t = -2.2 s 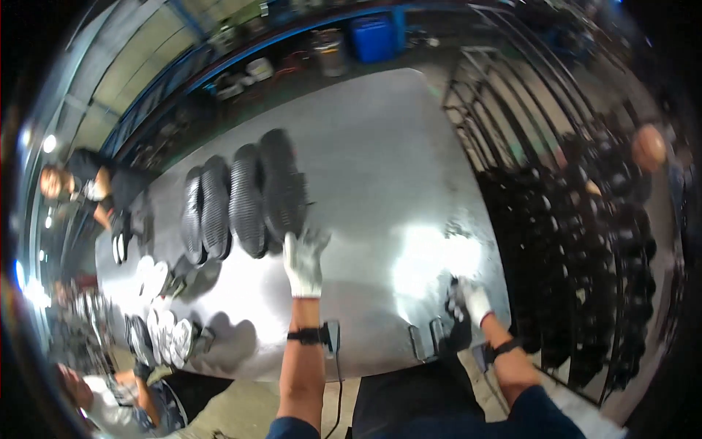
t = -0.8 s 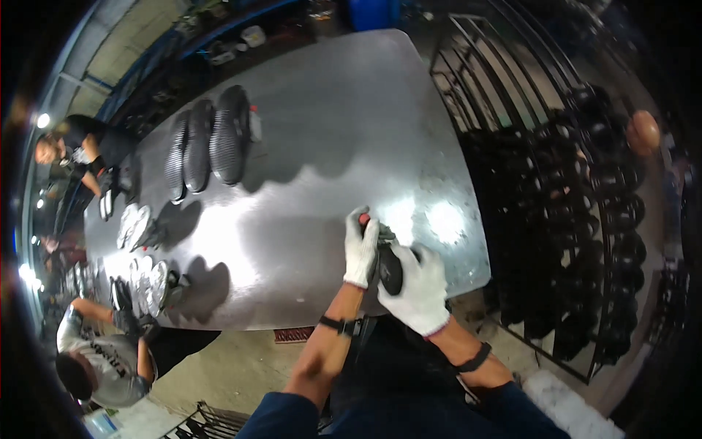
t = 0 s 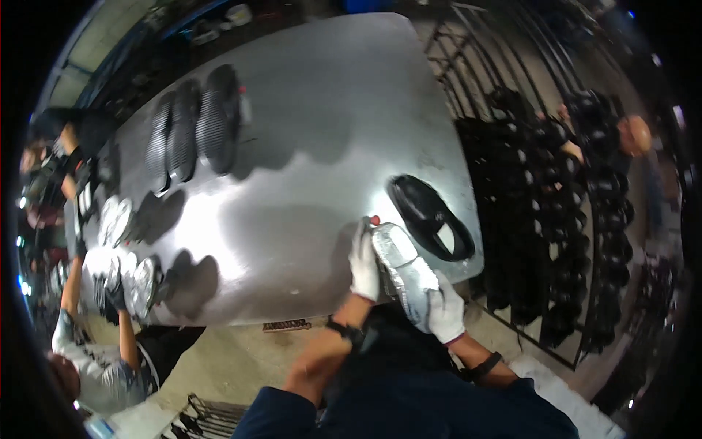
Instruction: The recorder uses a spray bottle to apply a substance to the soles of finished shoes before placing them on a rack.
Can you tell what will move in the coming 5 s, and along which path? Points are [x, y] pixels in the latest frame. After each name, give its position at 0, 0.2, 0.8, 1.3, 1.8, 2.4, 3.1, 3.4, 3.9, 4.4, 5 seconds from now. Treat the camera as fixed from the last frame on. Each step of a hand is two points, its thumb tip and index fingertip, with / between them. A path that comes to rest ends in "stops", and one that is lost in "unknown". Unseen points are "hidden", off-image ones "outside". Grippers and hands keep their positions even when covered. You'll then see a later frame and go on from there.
black leather loafer: [217, 119] [217, 119] [217, 119] [223, 115] [346, 217] [391, 254] [394, 305] [391, 231] [394, 261] [441, 320] [435, 248]
metal shoe last with red knob: [404, 272] [364, 236] [128, 231] stops
metal shoe last with red knob: [245, 106] hidden hidden hidden hidden [384, 217] [379, 211] [377, 209] [382, 227] [428, 273] [400, 278]
left hand: [370, 237]/[368, 224] [368, 226]/[373, 217] [199, 174]/[196, 175] [228, 131]/[233, 128] [310, 207]/[315, 199] [366, 217]/[358, 215] [378, 196]/[385, 195] [390, 179]/[388, 173] [353, 215]/[348, 202] [408, 285]/[410, 267] [366, 200]/[373, 198]
right hand: [428, 289]/[431, 270] [404, 237]/[402, 220] [410, 236]/[409, 225] [399, 240]/[397, 229] [390, 235]/[384, 217] [384, 286]/[411, 238] [377, 245]/[387, 213] [371, 256]/[380, 225] [381, 282]/[383, 253] [431, 355]/[436, 353] [449, 292]/[477, 263]

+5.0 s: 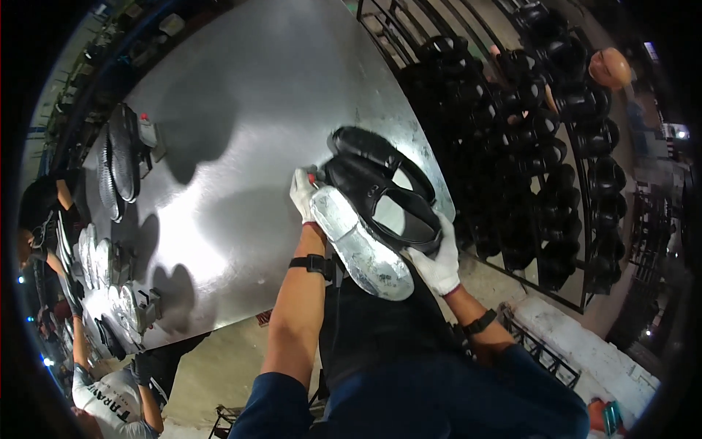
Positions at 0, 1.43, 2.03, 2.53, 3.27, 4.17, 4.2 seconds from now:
black leather loafer: [383, 157] [374, 95] [547, 47] [547, 47] hidden hidden hidden
black leather loafer: [380, 203] [348, 138] [514, 30] [528, 25] hidden hidden hidden
black leather loafer: [124, 151] [124, 151] [124, 151] [124, 151] [116, 161] [323, 215] [326, 221]
left hand: [305, 173]/[314, 168] [224, 275]/[230, 271] [232, 239]/[243, 237] [156, 194]/[167, 179] [145, 195]/[130, 193] [272, 176]/[279, 169] [276, 180]/[283, 175]
right hand: [411, 248]/[434, 210] [381, 152]/[387, 158] [473, 36]/[479, 41] [367, 150]/[363, 168] [362, 184]/[362, 204] [357, 233]/[353, 210] [357, 242]/[353, 217]

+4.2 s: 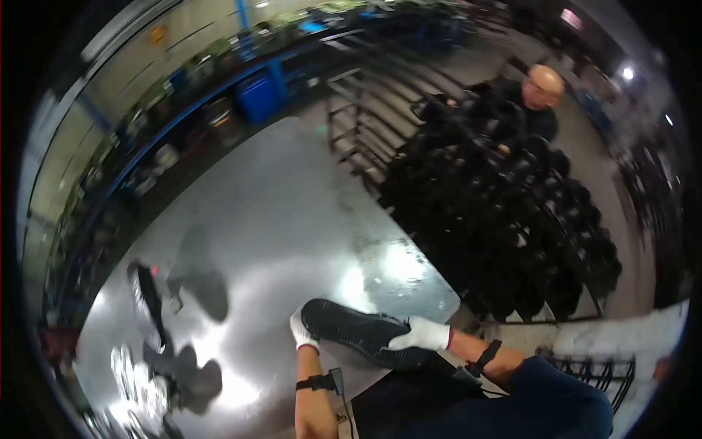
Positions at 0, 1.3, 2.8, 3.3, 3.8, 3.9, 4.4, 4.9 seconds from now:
black leather loafer: [360, 333] [391, 288] stops
black leather loafer: [147, 304] [147, 304] [182, 310] [357, 337] [353, 328] [361, 344] [473, 347] [369, 292]
metal shoe last with red knob: hidden [386, 343] [177, 418] stops
metal shoe last with red knob: [163, 288] [163, 288] hidden hidden [357, 300] [342, 316] [385, 367] [397, 356]
left hand: [307, 305]/[312, 300] [335, 306]/[341, 299] [195, 316]/[201, 306] [304, 317]/[308, 309] [327, 296]/[337, 298] [333, 303]/[327, 297] [357, 312]/[339, 301] [365, 325]/[356, 317]
right hand: [391, 343]/[382, 325] [427, 345]/[425, 328] [359, 317]/[360, 307] [391, 353]/[378, 322] [348, 348]/[347, 305] [362, 355]/[355, 320] [489, 351]/[494, 331] [424, 307]/[417, 290]

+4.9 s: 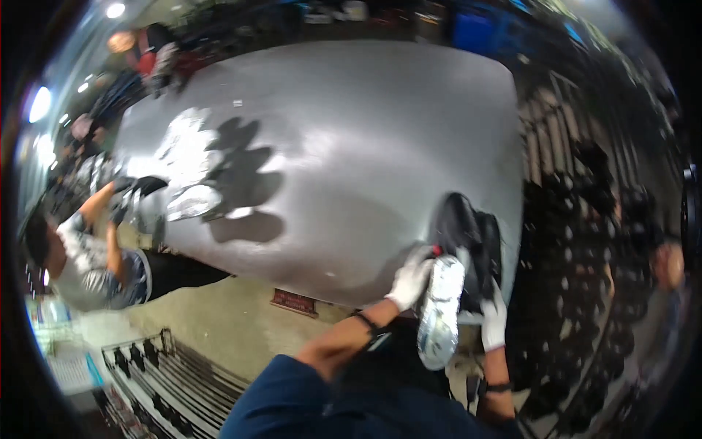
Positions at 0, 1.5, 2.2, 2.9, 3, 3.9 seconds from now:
black leather loafer: [489, 250] [499, 193] [638, 176] [643, 167] stops
black leather loafer: [458, 241] [463, 209] [620, 133] [634, 134] stops
left hand: [428, 264]/[424, 251] [348, 244]/[354, 254] [379, 224]/[379, 236] [370, 219]/[372, 234] [365, 216]/[368, 231] [374, 291]/[366, 278]
right hand: [480, 294]/[485, 276] [475, 232]/[476, 236] [624, 146]/[622, 145] [619, 274]/[627, 281] [616, 272]/[623, 279] [447, 305]/[454, 302]

